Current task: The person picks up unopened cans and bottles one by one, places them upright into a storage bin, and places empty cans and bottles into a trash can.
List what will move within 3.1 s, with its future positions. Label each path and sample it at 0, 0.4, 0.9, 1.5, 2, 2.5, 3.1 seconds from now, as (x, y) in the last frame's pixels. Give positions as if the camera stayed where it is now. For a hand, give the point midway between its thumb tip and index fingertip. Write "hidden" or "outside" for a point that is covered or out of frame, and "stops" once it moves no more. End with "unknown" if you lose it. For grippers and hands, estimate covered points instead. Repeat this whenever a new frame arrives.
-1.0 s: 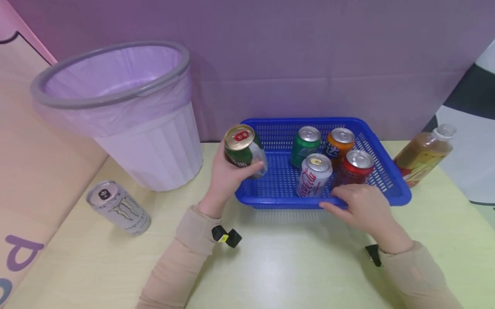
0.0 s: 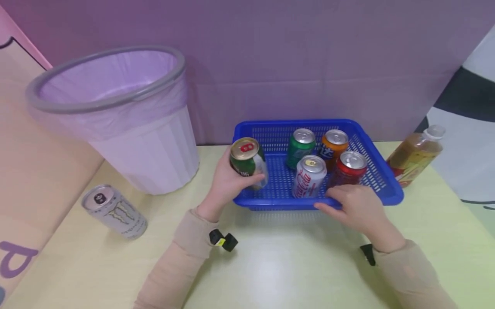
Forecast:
green and silver beer can with gold top: (250, 163) (253, 164) (257, 154) (262, 149) (265, 148) (269, 153) (276, 139)
left hand: (257, 159) (260, 159) (262, 149) (269, 142) (272, 144) (273, 149) (281, 135)

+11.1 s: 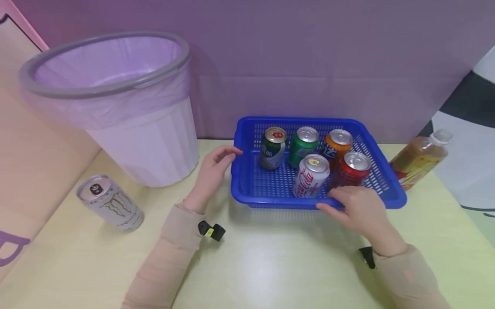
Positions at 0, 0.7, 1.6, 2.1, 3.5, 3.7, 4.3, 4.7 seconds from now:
left hand: (238, 152) (194, 139) (119, 152) (109, 157) (121, 195) (122, 197) stops

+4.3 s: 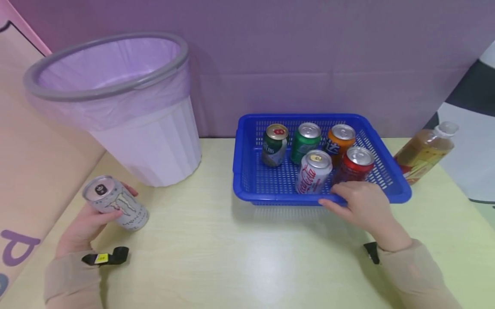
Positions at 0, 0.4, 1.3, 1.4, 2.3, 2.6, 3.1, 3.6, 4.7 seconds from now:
white Monster energy can: (117, 203) (119, 202) (117, 202) (117, 202) (126, 197) (141, 196) (164, 196) (180, 197) (199, 196)
left hand: (128, 201) (127, 199) (125, 198) (126, 198) (139, 199) (153, 199) (176, 197) (193, 199) (214, 200)

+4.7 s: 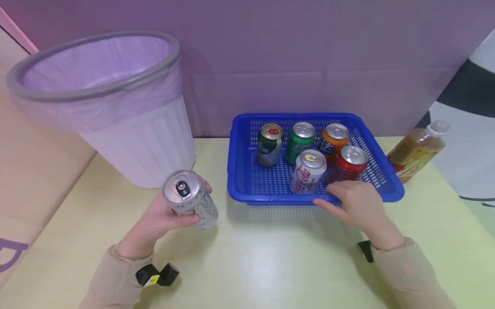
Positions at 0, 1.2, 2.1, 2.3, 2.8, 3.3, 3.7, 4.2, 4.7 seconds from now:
white Monster energy can: (191, 199) (220, 161) (248, 162) (252, 162) (263, 161) (267, 162) (270, 163) stops
left hand: (207, 201) (233, 154) (259, 157) (262, 157) (274, 155) (277, 158) stops

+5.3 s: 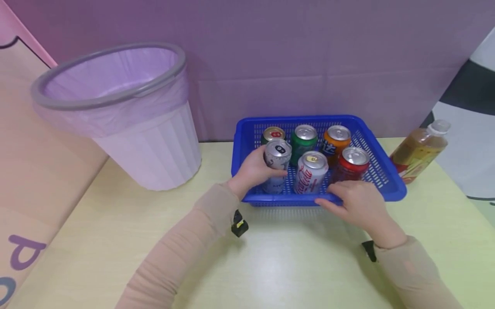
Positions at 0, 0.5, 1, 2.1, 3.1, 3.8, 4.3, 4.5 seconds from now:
left hand: (283, 161) (282, 160) (278, 151) (266, 198) (258, 199) (248, 190) (206, 160) (189, 144)

